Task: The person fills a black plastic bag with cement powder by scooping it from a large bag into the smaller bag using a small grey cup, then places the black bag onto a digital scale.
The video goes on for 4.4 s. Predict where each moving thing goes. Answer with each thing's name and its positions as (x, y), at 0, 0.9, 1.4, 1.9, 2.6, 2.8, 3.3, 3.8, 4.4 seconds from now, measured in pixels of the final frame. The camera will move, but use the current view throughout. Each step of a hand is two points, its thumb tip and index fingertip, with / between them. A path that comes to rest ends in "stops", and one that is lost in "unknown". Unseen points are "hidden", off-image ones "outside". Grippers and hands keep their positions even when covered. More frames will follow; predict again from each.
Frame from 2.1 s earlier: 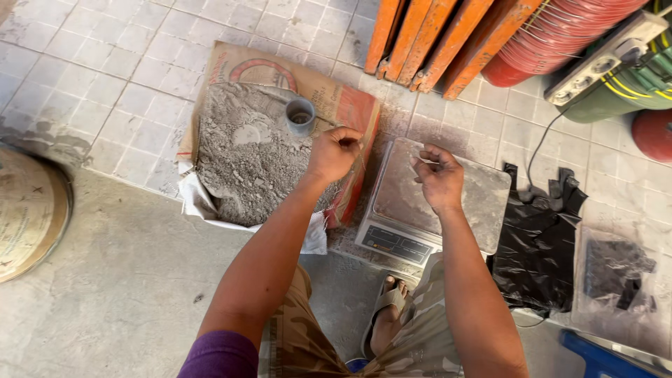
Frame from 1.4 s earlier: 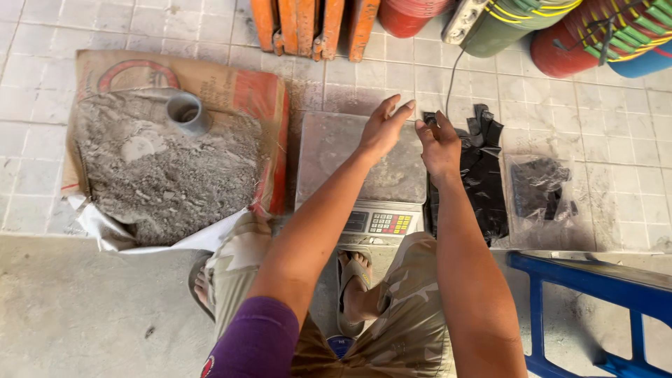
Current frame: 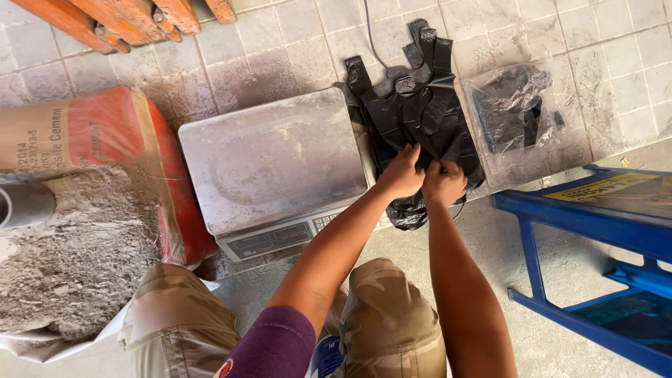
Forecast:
black plastic bag: (422, 131) (332, 129) (107, 161) (45, 262) outside (10, 253) (40, 251) (32, 271) (13, 270)
left hand: (423, 169)/(417, 146) (280, 58)/(287, 64) (27, 189)/outside outside outside outside/(6, 237) outside outside outside
right hand: (437, 165)/(439, 164) (339, 166)/(341, 160) (140, 195)/(132, 163) outside/(45, 233) outside/(1, 253) (30, 251)/(31, 238) (2, 216)/(13, 220) (46, 252)/outside (11, 309)/outside

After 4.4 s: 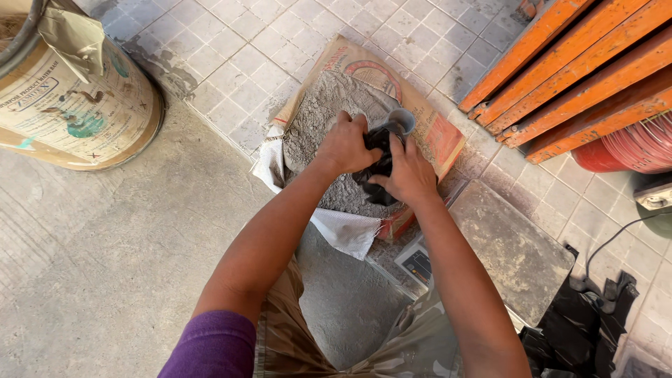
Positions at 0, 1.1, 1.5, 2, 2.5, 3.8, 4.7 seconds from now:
black plastic bag: (378, 163) (345, 162) (372, 185) (353, 184) (352, 172) (352, 126) (361, 122)
small grey cup: (400, 123) (400, 123) (400, 123) (400, 123) (400, 123) (401, 125) (434, 147)
left hand: (378, 146)/(363, 134) (316, 124)/(313, 111) (353, 139)/(348, 134) (347, 167)/(352, 150) (331, 152)/(338, 153) (326, 167)/(329, 142) (350, 172)/(364, 145)
right hand: (372, 180)/(392, 133) (380, 166)/(356, 145) (349, 172)/(340, 170) (353, 192)/(340, 177) (390, 186)/(368, 148) (401, 126)/(419, 135) (418, 156)/(454, 137)

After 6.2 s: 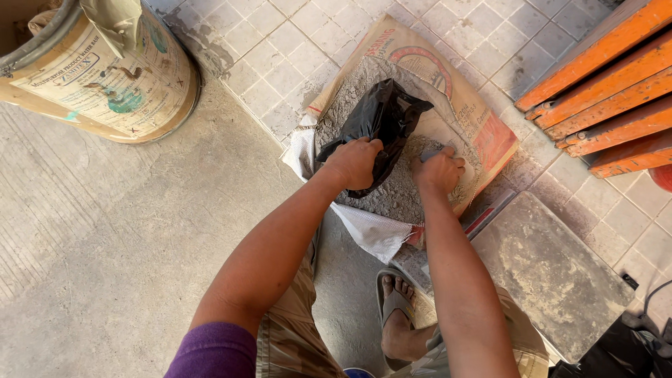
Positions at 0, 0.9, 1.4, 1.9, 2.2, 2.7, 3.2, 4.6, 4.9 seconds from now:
black plastic bag: (378, 126) (394, 124) (374, 110) (392, 134) (399, 126) (392, 131) stops
small grey cup: (432, 155) (457, 145) (377, 125) (410, 136) (385, 128) (470, 145) (478, 190) (439, 158) (464, 135)
left hand: (363, 169)/(381, 143) (382, 167)/(401, 141) (378, 152)/(375, 124) (367, 155)/(356, 157) (361, 160)/(366, 136) (354, 146)/(352, 129) (359, 150)/(356, 132) (363, 147)/(358, 128) (367, 147)/(364, 124)
right hand: (415, 157)/(447, 154) (471, 137)/(476, 142) (378, 121)/(389, 119) (400, 153)/(412, 125) (376, 145)/(373, 127) (455, 146)/(501, 142) (463, 194)/(495, 187) (451, 149)/(452, 154) (487, 126)/(485, 134)

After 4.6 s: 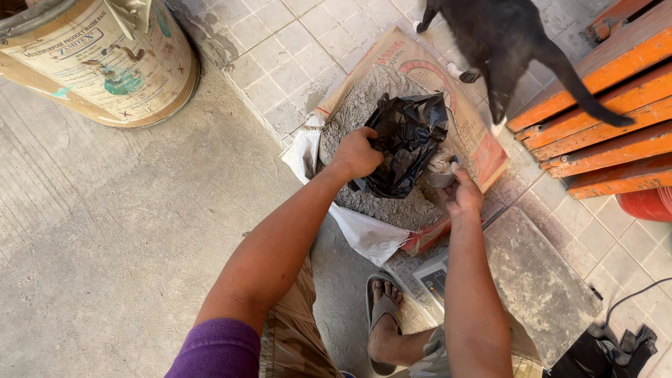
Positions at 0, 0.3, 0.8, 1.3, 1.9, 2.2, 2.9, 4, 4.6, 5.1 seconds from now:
black plastic bag: (404, 142) (406, 143) (412, 131) (391, 154) (398, 147) (399, 149) (397, 147) (385, 152) (401, 150) (397, 149)
small grey cup: (441, 170) (469, 151) (396, 144) (404, 131) (481, 174) (456, 164) (463, 147) (409, 130) (460, 216) (441, 197)
left hand: (377, 154)/(372, 135) (381, 155)/(378, 131) (380, 149)/(376, 128) (369, 146)/(368, 124) (360, 145)/(367, 135) (365, 144)/(372, 132) (370, 145)/(374, 125) (377, 136)/(375, 119) (382, 145)/(381, 124) (379, 145)/(377, 124)
right hand: (454, 163)/(453, 168) (492, 145)/(487, 151) (388, 152)/(405, 129) (395, 149)/(391, 139) (467, 178)/(501, 169) (443, 165)/(471, 157) (481, 144)/(481, 148) (396, 149)/(396, 138) (446, 217)/(471, 213) (417, 188)/(428, 192)

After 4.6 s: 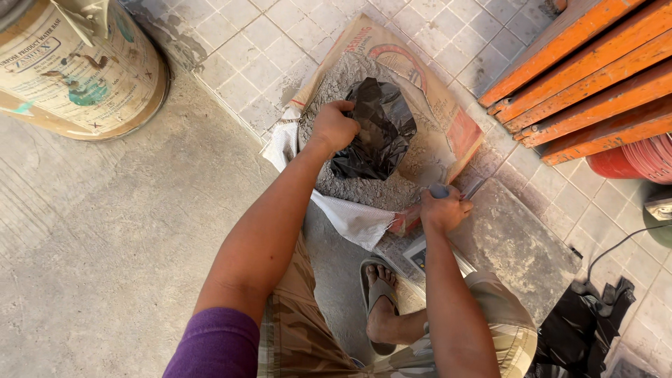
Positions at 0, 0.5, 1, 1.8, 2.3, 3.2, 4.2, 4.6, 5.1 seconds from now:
black plastic bag: (374, 130) (370, 129) (361, 132) (365, 123) (362, 129) (374, 124) (363, 131) (346, 128) (355, 135)
small grey cup: (440, 192) (421, 175) (401, 157) (370, 120) (394, 106) (414, 146) (416, 109) (391, 124) (412, 116)
left hand: (355, 127)/(352, 107) (352, 127)/(348, 107) (350, 128)/(348, 108) (344, 124)/(343, 103) (347, 123)/(345, 103) (345, 124)/(344, 105) (346, 119)/(340, 104) (341, 116)/(336, 102) (337, 121)/(332, 107)
right hand: (427, 194)/(450, 188) (397, 169)/(408, 172) (410, 144)/(415, 154) (364, 124)/(382, 105) (382, 124)/(405, 106) (408, 149)/(423, 146) (428, 102)/(436, 104) (371, 141)/(363, 114) (399, 132)/(422, 117)

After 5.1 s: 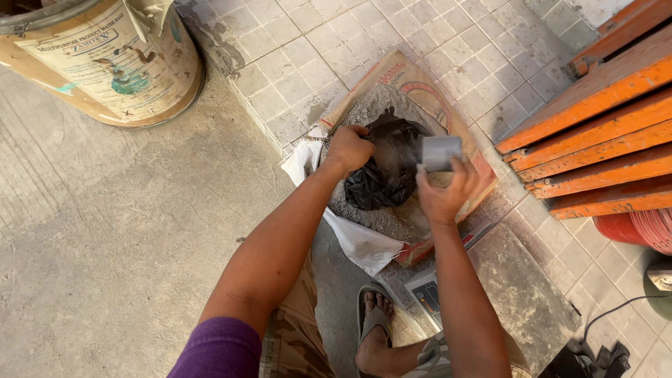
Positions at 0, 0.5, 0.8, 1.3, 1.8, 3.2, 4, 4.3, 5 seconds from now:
black plastic bag: (384, 163) (396, 161) (390, 159) (386, 162) (383, 166) (382, 167) (387, 172) (374, 178) (379, 178)
small grey cup: (441, 153) (450, 178) (437, 169) (422, 164) (431, 138) (425, 145) (443, 147) (396, 164) (389, 173)
left hand: (370, 147)/(365, 133) (362, 142)/(358, 130) (366, 140)/(361, 130) (362, 147)/(360, 134) (371, 149)/(370, 133) (368, 157)/(366, 142) (374, 160)/(376, 143) (373, 159)/(374, 142) (368, 162)/(371, 145)
right hand: (425, 166)/(450, 156) (439, 179)/(463, 177) (430, 167)/(444, 166) (429, 150)/(429, 154) (441, 138)/(458, 134) (415, 149)/(439, 140) (457, 149)/(466, 149) (391, 175)/(409, 153) (384, 189)/(405, 155)

